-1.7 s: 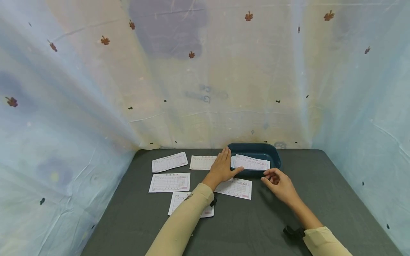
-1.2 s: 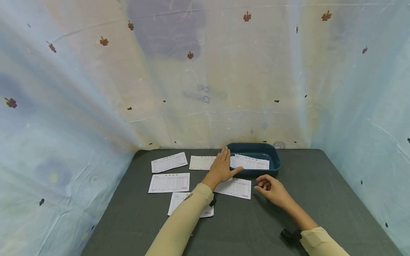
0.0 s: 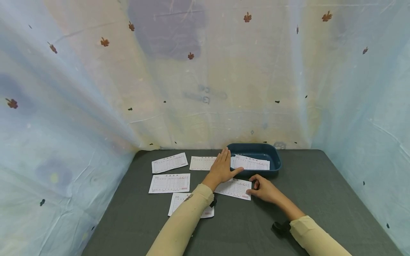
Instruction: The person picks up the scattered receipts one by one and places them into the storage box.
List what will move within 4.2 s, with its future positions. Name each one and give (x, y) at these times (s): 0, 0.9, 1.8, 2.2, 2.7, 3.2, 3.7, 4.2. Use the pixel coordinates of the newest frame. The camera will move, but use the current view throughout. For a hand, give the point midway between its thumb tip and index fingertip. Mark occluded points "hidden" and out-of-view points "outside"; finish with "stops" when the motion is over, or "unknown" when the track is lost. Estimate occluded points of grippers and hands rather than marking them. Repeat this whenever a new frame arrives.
white printed receipt: (234, 188) (235, 189) (247, 188) (257, 189) (267, 183) (272, 170) (268, 160) (261, 157)
right hand: (246, 188) (249, 192) (265, 190) (276, 184) (286, 178) (293, 168) (289, 160) (280, 156)

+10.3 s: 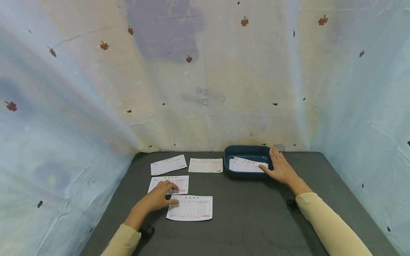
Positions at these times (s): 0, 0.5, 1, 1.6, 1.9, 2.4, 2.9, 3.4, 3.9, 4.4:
white printed receipt: (190, 208) (190, 208) (192, 211) (192, 210) (192, 209) (195, 202) (197, 190) (196, 171) (203, 164) (207, 162)
left hand: (175, 199) (173, 204) (172, 205) (171, 207) (171, 204) (174, 192) (174, 182) (174, 169) (180, 162) (186, 159)

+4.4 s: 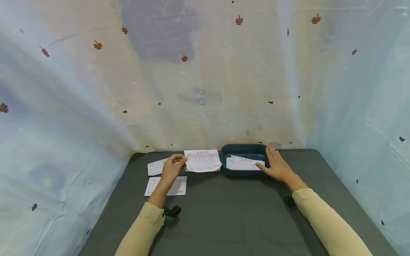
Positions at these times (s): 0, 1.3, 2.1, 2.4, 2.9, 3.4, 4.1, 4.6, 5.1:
white printed receipt: (202, 161) (218, 156) (229, 158) (232, 158) (238, 159) (243, 161) (245, 164) stops
left hand: (183, 158) (197, 154) (210, 154) (214, 154) (219, 155) (226, 156) (224, 158) (215, 159) (198, 162)

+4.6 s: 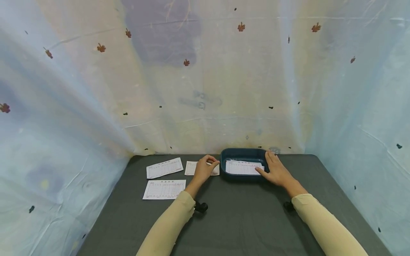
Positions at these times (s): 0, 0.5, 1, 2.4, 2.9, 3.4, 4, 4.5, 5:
left hand: (215, 162) (198, 165) (187, 169) (157, 177) (150, 181) (148, 184) (148, 185) stops

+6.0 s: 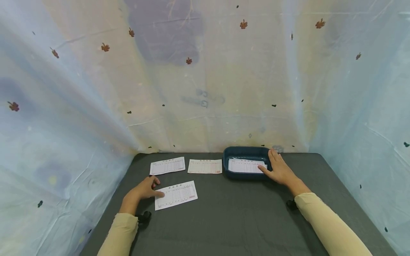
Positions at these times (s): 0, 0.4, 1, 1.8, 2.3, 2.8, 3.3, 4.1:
white printed receipt: (176, 195) (175, 193) (175, 190) (180, 183) (186, 177) (191, 171) (199, 164) (213, 160)
left hand: (158, 191) (156, 194) (157, 193) (163, 178) (166, 170) (171, 164) (179, 159) (193, 155)

